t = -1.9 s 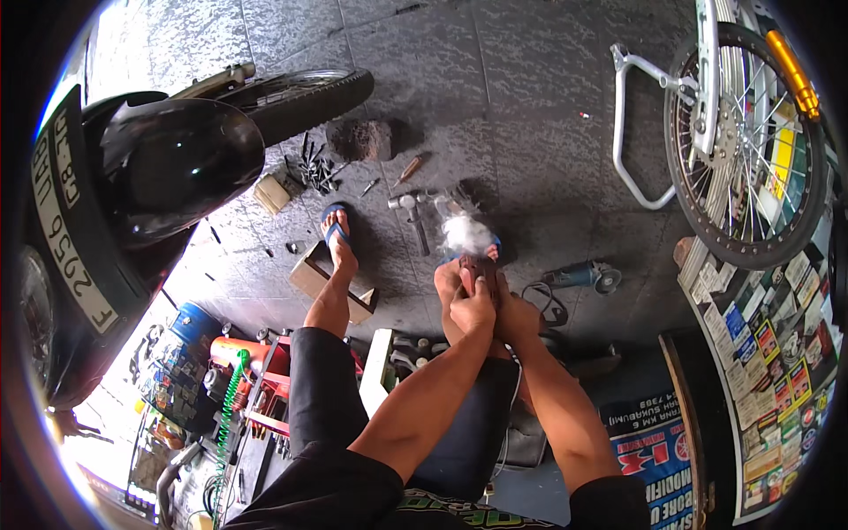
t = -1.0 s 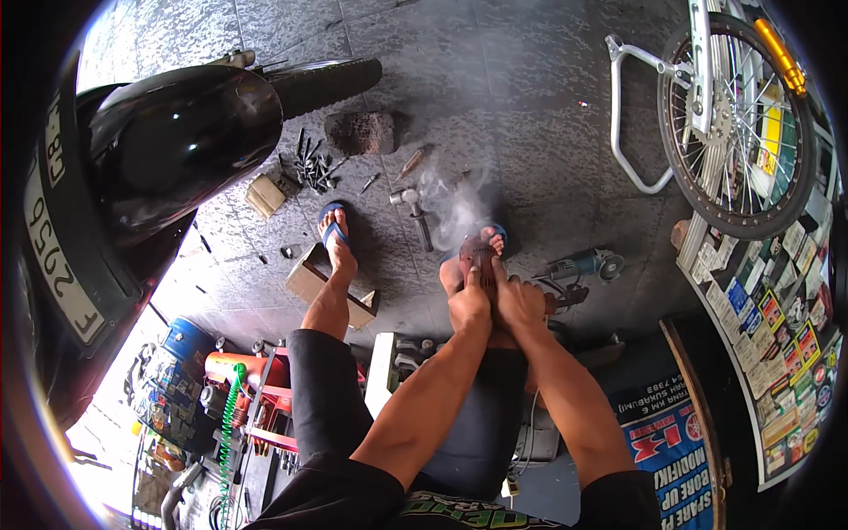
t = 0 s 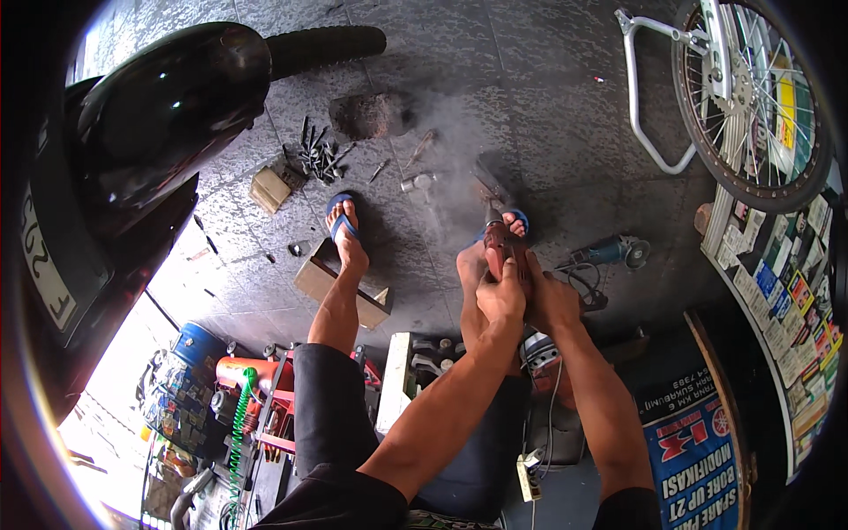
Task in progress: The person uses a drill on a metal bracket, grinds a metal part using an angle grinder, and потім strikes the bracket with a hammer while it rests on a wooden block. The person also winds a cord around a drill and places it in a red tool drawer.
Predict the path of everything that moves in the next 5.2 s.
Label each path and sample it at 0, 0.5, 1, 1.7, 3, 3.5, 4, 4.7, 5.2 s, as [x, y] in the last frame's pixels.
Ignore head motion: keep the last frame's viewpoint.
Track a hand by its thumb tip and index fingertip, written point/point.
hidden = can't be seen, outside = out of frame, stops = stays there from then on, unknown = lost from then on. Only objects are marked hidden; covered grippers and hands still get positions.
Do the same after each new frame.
red electric drill: [504, 252] [516, 270] [493, 315] [475, 306] [483, 289] stops
small low wooden stool: [335, 285] [335, 285] [335, 285] [351, 311] [353, 302] [354, 307] [367, 305] hidden hidden
left hand: [511, 260]/[494, 251] [519, 285]/[500, 260] [494, 338]/[475, 297] [334, 282]/[326, 260] [313, 275]/[309, 263] [317, 250]/[315, 243] [392, 158]/[387, 147] [446, 236]/[452, 222] [391, 332]/[394, 321]
right hand: [523, 295]/[534, 250] [510, 319]/[545, 275] [510, 341]/[537, 309] [466, 294]/[493, 304] [472, 234]/[480, 234] [441, 249]/[449, 249] [516, 222]/[527, 214] [504, 245]/[515, 246] [515, 298]/[522, 295]

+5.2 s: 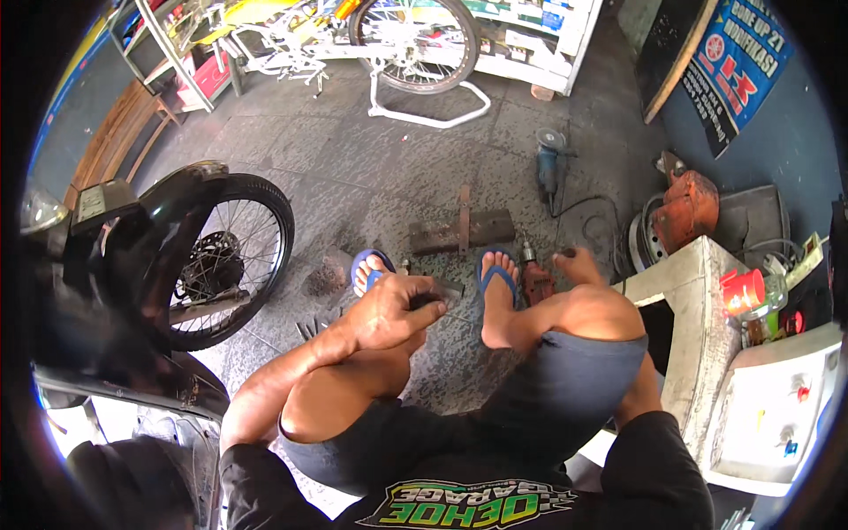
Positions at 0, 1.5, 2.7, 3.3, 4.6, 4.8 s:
teal angle grinder: [549, 166] [549, 166] [545, 169] [561, 164] [565, 187] [563, 188]
rusty flat metal bracket: [464, 219] [464, 219] [427, 210] [469, 199] [475, 204] [475, 204]
worn wooden block: [460, 232] [460, 232] [438, 236] [422, 239] [429, 235] [430, 233]
left hand: [440, 308]/[436, 305] [436, 243]/[423, 231] [437, 247]/[424, 232] [463, 239]/[460, 212] [463, 220]/[459, 214] [463, 225]/[460, 214]
right hand: [554, 253]/[560, 251] [537, 205]/[545, 208] [551, 156]/[541, 172] [569, 152]/[558, 165] [578, 182]/[557, 194] [574, 184]/[557, 194]

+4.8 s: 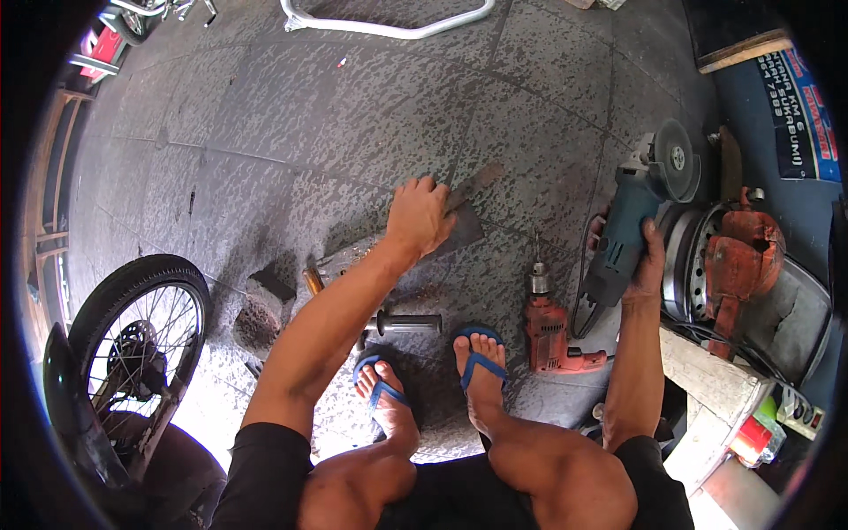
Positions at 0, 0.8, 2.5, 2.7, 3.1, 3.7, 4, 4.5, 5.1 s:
teal angle grinder: [635, 215] [645, 245] [562, 267] [576, 240] [510, 235] [493, 234] [498, 234] [490, 236] [488, 244]
rusty flat metal bracket: [473, 187] [466, 216] [423, 228] [423, 228] [418, 226] [412, 228] [413, 228] [406, 229] [417, 226]
worn wooden block: [398, 252] [352, 259] stops
left hand: [452, 213]/[447, 192] [434, 249]/[431, 186] [535, 343]/[525, 312] [462, 266]/[446, 244] [417, 220]/[391, 213] [415, 224]/[396, 206] [415, 222]/[396, 209] [415, 222]/[398, 207] [419, 220]/[426, 200]
right hand: [653, 214]/[614, 201] [658, 244]/[627, 221] [592, 238]/[568, 232] [573, 251]/[582, 227] [545, 263]/[554, 217] [530, 260]/[535, 212] [533, 262]/[540, 213] [525, 266]/[534, 218] [519, 274]/[530, 228]

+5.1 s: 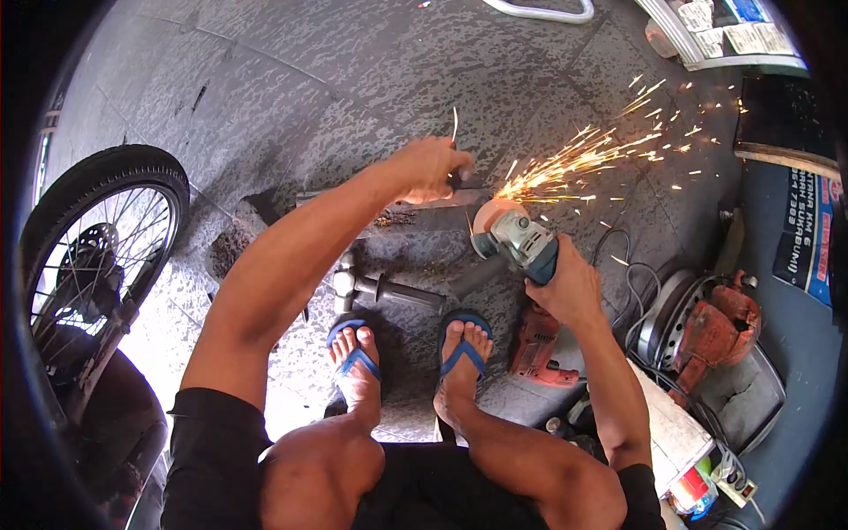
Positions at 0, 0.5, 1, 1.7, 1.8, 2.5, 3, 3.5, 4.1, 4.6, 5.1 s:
teal angle grinder: [522, 241] [519, 237] [522, 235] [523, 233] [519, 230] [521, 229] [524, 228] [517, 225] [531, 216] [528, 214] [552, 221]
rusty flat metal bracket: [457, 199] [463, 198] [466, 196] [453, 199] [447, 199] [445, 201] [444, 202] [440, 205] [440, 202] [440, 201] [470, 197]
left hand: [450, 192]/[463, 174] [453, 194]/[466, 185] [452, 182]/[460, 152] [444, 196]/[427, 151] [441, 195]/[425, 149] [442, 196]/[423, 139] [443, 193]/[428, 136] [444, 195]/[424, 133] [446, 194]/[425, 130] [441, 194]/[423, 130] [448, 201]/[450, 155]
right hand: [533, 278]/[557, 237] [527, 276]/[553, 236] [531, 275]/[559, 239] [532, 272]/[560, 235] [530, 271]/[558, 233] [530, 268]/[559, 227] [535, 267]/[561, 226] [536, 262]/[558, 222] [545, 258]/[568, 219] [547, 255]/[571, 218] [561, 265]/[588, 228]

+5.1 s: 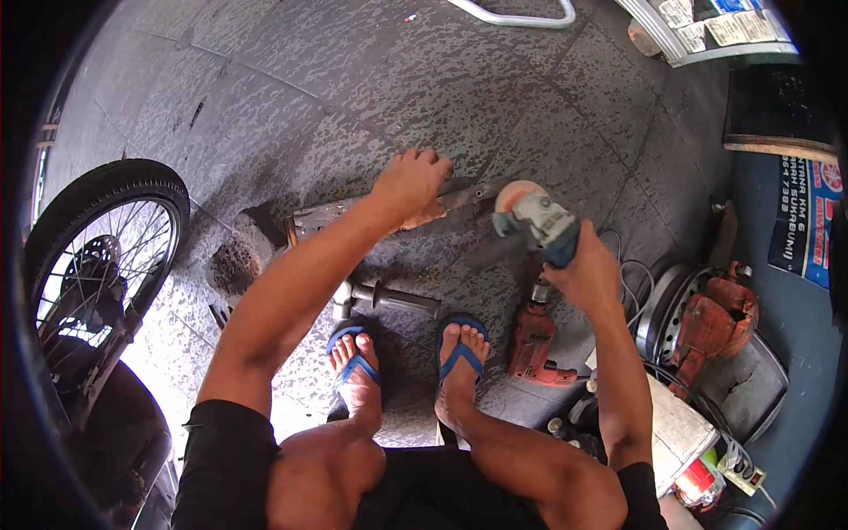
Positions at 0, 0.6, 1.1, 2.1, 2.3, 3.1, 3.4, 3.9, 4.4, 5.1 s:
teal angle grinder: [542, 223] [604, 242] [612, 242] [670, 368] [668, 367] [544, 305] [566, 279] [546, 294] [526, 302] [527, 291]
rusty flat metal bracket: [457, 200] [474, 205] [453, 211] hidden hidden hidden hidden hidden hidden hidden
left hand: [439, 207]/[440, 163] [439, 229]/[448, 182] [447, 257]/[453, 207] [536, 363]/[487, 356] [557, 312]/[526, 348] [446, 224]/[442, 213] [449, 235]/[447, 223] [440, 247]/[441, 225] [438, 244]/[440, 220] [438, 237]/[441, 218]
right hand: [552, 265]/[577, 227] [589, 254]/[608, 228] [605, 244]/[609, 228] [696, 353]/[647, 343] [675, 349]/[642, 347] [539, 285]/[525, 319] [563, 257]/[550, 294] [552, 270]/[541, 297] [536, 287]/[526, 319] [531, 280]/[521, 312]

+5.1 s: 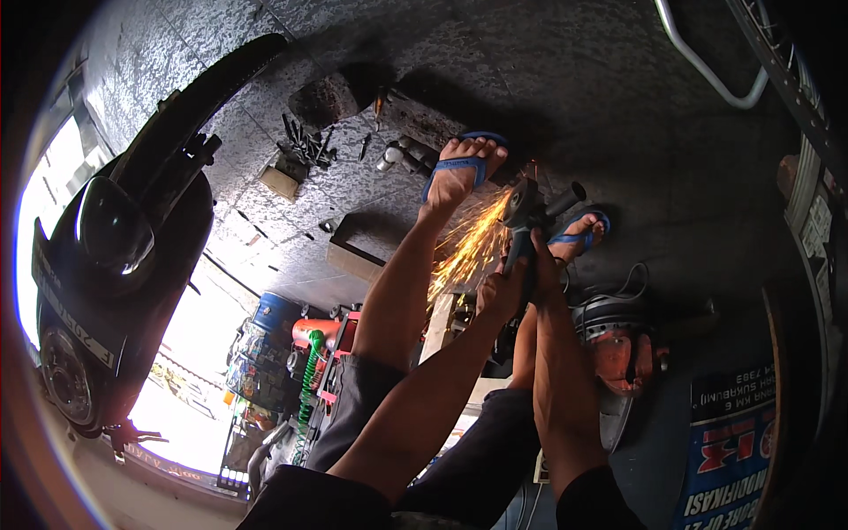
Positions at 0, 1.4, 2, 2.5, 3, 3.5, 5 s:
teal angle grinder: [523, 236] [619, 266] [584, 274] [585, 277] [511, 270] [484, 247] [486, 240]
rusty flat metal bracket: hidden [533, 192] [502, 197] [483, 187] [483, 187] [483, 187] hidden
left hand: [495, 158]/[507, 147] [498, 154]/[500, 141] [479, 158]/[487, 150] [420, 83]/[379, 109] [447, 128]/[403, 136] [475, 169]/[476, 152] [479, 163]/[482, 156]
right hand: [535, 227]/[513, 241] [648, 260]/[618, 247] [609, 261]/[575, 256] [610, 276]/[577, 268] [537, 266]/[510, 263] [503, 240]/[476, 245] [501, 236]/[475, 240]

